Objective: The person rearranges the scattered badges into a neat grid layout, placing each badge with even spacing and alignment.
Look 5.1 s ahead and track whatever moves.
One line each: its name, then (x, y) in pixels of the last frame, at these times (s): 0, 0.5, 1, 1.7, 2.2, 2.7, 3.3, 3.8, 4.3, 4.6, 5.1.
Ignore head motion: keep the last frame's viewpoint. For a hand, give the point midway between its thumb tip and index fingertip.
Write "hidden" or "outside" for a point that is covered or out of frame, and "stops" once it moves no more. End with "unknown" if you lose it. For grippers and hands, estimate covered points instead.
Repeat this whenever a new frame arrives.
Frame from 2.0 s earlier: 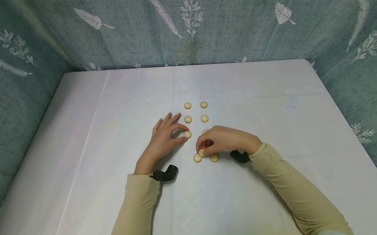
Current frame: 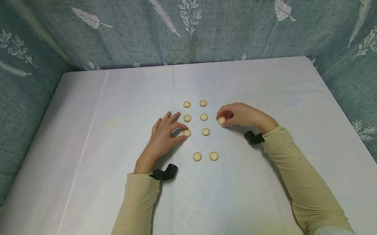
round cream button badge: (221, 121) (221, 119) (220, 115) (219, 112) (218, 108) (218, 106) (219, 104) stops
right hand: (215, 123) (215, 120) (214, 116) (214, 114) (213, 110) (213, 108) (213, 105) stops

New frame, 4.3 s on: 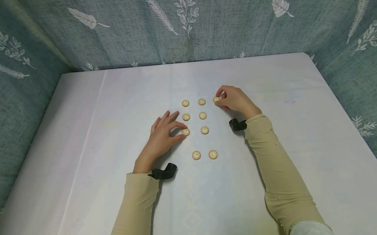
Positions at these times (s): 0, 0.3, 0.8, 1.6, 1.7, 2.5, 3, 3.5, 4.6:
right hand: (211, 101) (211, 101) (211, 101) (211, 93) (210, 93) (204, 120) (196, 138) (193, 148) (192, 156)

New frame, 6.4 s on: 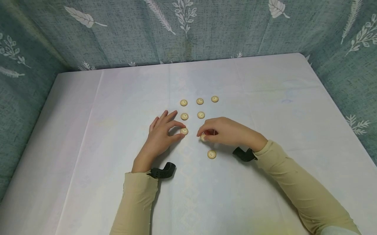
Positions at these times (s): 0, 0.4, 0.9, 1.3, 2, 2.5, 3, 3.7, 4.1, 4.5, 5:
round cream button badge: (203, 138) (210, 127) (216, 120) (216, 117) (217, 114) stops
right hand: (197, 138) (204, 127) (209, 120) (210, 116) stops

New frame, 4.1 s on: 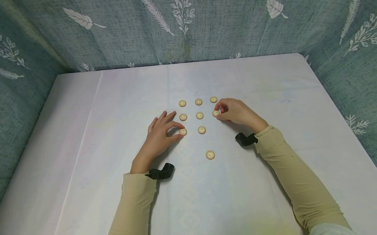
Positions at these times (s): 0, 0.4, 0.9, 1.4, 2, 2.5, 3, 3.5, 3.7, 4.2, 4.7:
right hand: (211, 114) (211, 114) (211, 114) (211, 115) (211, 115) (210, 115) (209, 132) (206, 145) (206, 149) (204, 155) (205, 156)

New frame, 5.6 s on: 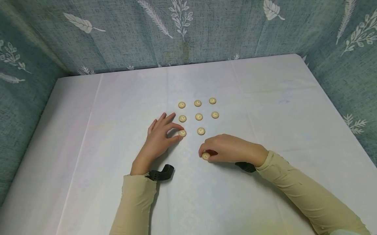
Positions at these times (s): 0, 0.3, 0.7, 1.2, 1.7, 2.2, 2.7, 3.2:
round cream button badge: (206, 156) (208, 154) (212, 146) (218, 136) (219, 131) (218, 129) stops
right hand: (201, 157) (203, 156) (207, 149) (212, 139) (213, 134) (212, 130) stops

